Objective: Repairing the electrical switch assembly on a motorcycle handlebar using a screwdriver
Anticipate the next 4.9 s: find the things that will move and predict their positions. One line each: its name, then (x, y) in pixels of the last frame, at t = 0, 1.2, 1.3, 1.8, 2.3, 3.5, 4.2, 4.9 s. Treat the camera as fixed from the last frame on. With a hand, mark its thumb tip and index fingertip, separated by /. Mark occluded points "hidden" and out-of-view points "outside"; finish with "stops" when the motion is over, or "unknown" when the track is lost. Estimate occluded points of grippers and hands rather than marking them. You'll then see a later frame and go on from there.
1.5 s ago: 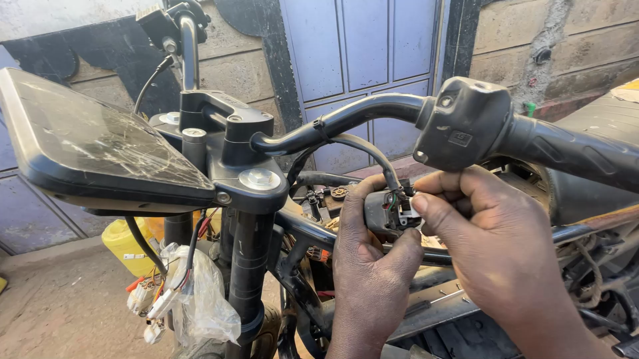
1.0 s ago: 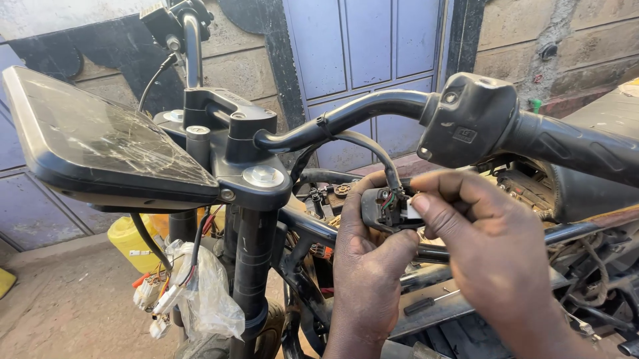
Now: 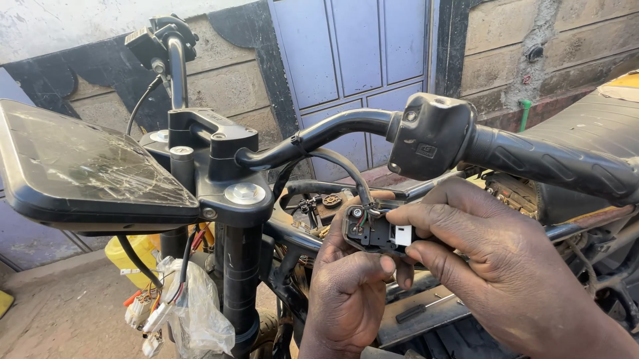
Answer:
black handlebar switch housing: (379, 229) (381, 232) (385, 230) (379, 231) (375, 230) (370, 228) (366, 229) (359, 229)
small silver switch plate: (402, 235) (403, 236) (406, 235) (402, 232) (399, 234) (396, 234) (396, 230) (386, 224)
left hand: (392, 264)/(392, 201) (390, 262)/(390, 202) (399, 259)/(394, 203) (399, 234)/(389, 210) (394, 237)/(385, 216) (392, 255)/(378, 212) (391, 233)/(374, 215) (385, 229)/(360, 210)
right hand: (415, 243)/(389, 219) (413, 229)/(396, 223) (417, 232)/(398, 220) (424, 233)/(405, 232) (406, 234)/(405, 235) (408, 230)/(378, 213) (394, 232)/(382, 220) (385, 234)/(389, 213)

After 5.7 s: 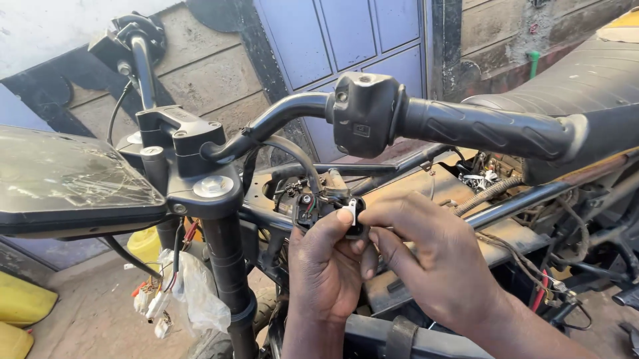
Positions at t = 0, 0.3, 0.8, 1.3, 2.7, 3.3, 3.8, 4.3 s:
black handlebar switch housing: (327, 213) (328, 215) (311, 220) (323, 223) (336, 210) (331, 210) (330, 208) (321, 209)
small silver switch plate: (351, 210) (350, 223) (340, 222) (346, 229) (359, 211) hidden hidden hidden
left hand: (349, 212)/(352, 224) (342, 223)/(346, 238) (338, 225)/(327, 218) (341, 230)/(365, 223) (359, 238)/(339, 192) (349, 243)/(315, 180) (332, 222)/(321, 184) (311, 222)/(310, 184)
right hand: (375, 230)/(362, 219) (375, 233)/(351, 234) (351, 249)/(337, 241) (379, 232)/(353, 208) (370, 204)/(363, 178) (364, 229)/(333, 212) (355, 226)/(338, 212) (355, 230)/(329, 218)

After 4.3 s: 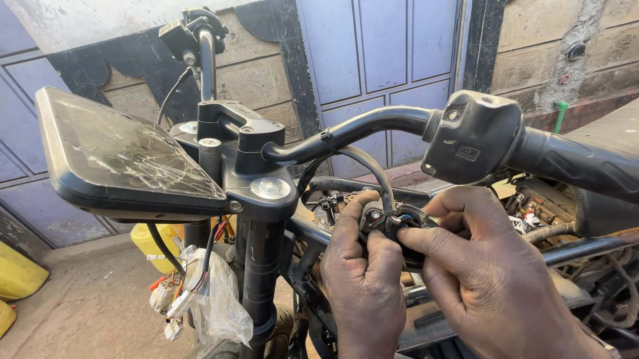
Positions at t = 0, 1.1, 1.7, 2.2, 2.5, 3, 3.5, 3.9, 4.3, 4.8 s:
left hand: (380, 239)/(383, 199) (385, 239)/(392, 201) (392, 246)/(389, 194) (391, 249)/(377, 206) (394, 246)/(383, 207) (394, 240)/(381, 205) (406, 236)/(376, 207) (406, 234)/(381, 206) (397, 236)/(367, 215) (398, 236)/(372, 210)
right hand: (432, 255)/(401, 238) (425, 257)/(400, 250) (429, 243)/(392, 235) (424, 234)/(393, 232) (426, 241)/(421, 197) (419, 241)/(408, 219) (419, 233)/(409, 221) (449, 247)/(424, 218) (510, 292)/(502, 292) (511, 300)/(510, 307)

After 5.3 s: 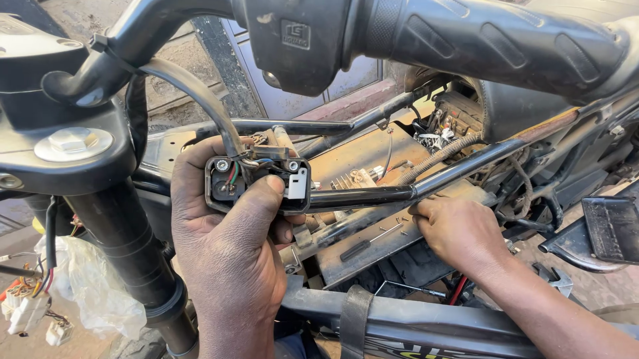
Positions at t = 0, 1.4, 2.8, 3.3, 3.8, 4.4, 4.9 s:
black handlebar switch housing: (258, 184) (266, 186) (269, 189) (279, 190) (279, 185) (282, 171) (281, 169)
small silver switch plate: (297, 183) (303, 191) (306, 191) (314, 193) (314, 184) (314, 163) (310, 162)
small metal screw: hidden hidden hidden hidden hidden (387, 236) (381, 188)
left hand: (272, 182)/(235, 150) (283, 190)/(252, 156) (286, 190)/(249, 157) (291, 190)/(262, 157) (290, 224)/(261, 151) (307, 207)/(264, 144) (301, 208)/(263, 139)
right hand: (425, 218)/(425, 221) (409, 227)/(408, 221) (404, 242)/(406, 242) (390, 238)/(402, 243) (405, 238)/(397, 237) (407, 245)/(405, 236) (399, 194)/(379, 181)

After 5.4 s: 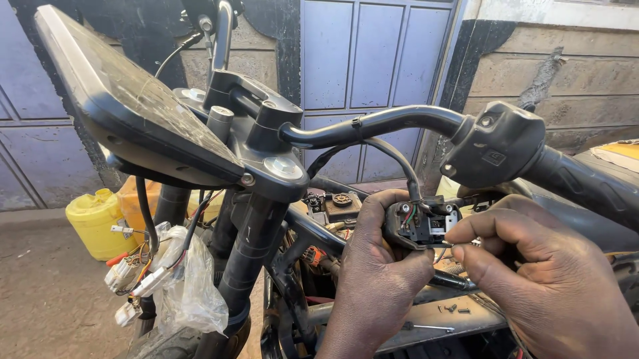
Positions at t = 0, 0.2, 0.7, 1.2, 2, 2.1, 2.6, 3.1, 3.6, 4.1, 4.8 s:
small silver switch plate: (446, 223) (446, 218) hidden hidden (444, 217) (446, 218) (445, 219) (450, 219) (458, 222) (458, 227) (458, 234)
small metal screw: (444, 245) (439, 243) hidden hidden (431, 241) hidden hidden hidden hidden hidden hidden
black-handled screwdriver: (416, 326) (416, 326) (416, 326) (416, 326) (416, 326) (416, 326) (416, 326) (416, 326) (416, 326) (416, 326) (435, 313)
left hand: (428, 256)/(414, 199) (430, 255)/(419, 201) (429, 252)/(419, 200) (430, 248)/(416, 201) (429, 253)/(417, 201) (431, 252)/(419, 201) (432, 250)/(417, 201) (436, 252)/(417, 202) (441, 256)/(412, 200) (445, 249)/(421, 204) (439, 247)/(415, 202)
right hand: (457, 249)/(450, 241) (453, 251)/(448, 242) (458, 251)/(445, 234) (454, 250)/(437, 238) (446, 248)/(441, 236) (447, 247)/(436, 234) (453, 251)/(439, 230) (451, 252)/(438, 230) (464, 260)/(431, 243) (468, 278)/(436, 236) (406, 333)/(395, 319)

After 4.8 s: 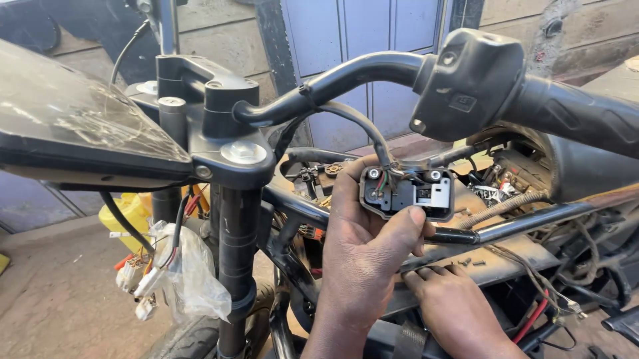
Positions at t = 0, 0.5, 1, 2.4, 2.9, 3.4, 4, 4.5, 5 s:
black handlebar switch housing: (405, 192) (405, 192) (404, 186) (400, 187) (397, 187) (396, 186) (391, 188) (389, 190) (385, 189)
small silver switch plate: (437, 194) (437, 193) (434, 185) (429, 184) (424, 183) (423, 182) (417, 184) (416, 186) (408, 184)
small metal screw: hidden (415, 208) (419, 203) (414, 201) (409, 202) (407, 199) (401, 200) (399, 201) (393, 201)
black-handled screwdriver: (436, 274) (448, 264) (632, 227) (535, 209) (516, 204) (508, 206) (499, 207) (474, 207) (463, 205)
left hand: (416, 212)/(388, 164) (419, 216)/(388, 164) (427, 219)/(386, 161) (424, 215)/(386, 163) (419, 216)/(386, 161) (417, 214)/(386, 159) (409, 216)/(383, 159) (411, 218)/(381, 161) (401, 214)/(379, 162)
right hand: (416, 293)/(405, 280) (456, 280)/(442, 249) outside/(612, 199) (509, 224)/(569, 148) (487, 207)/(490, 161) unknown

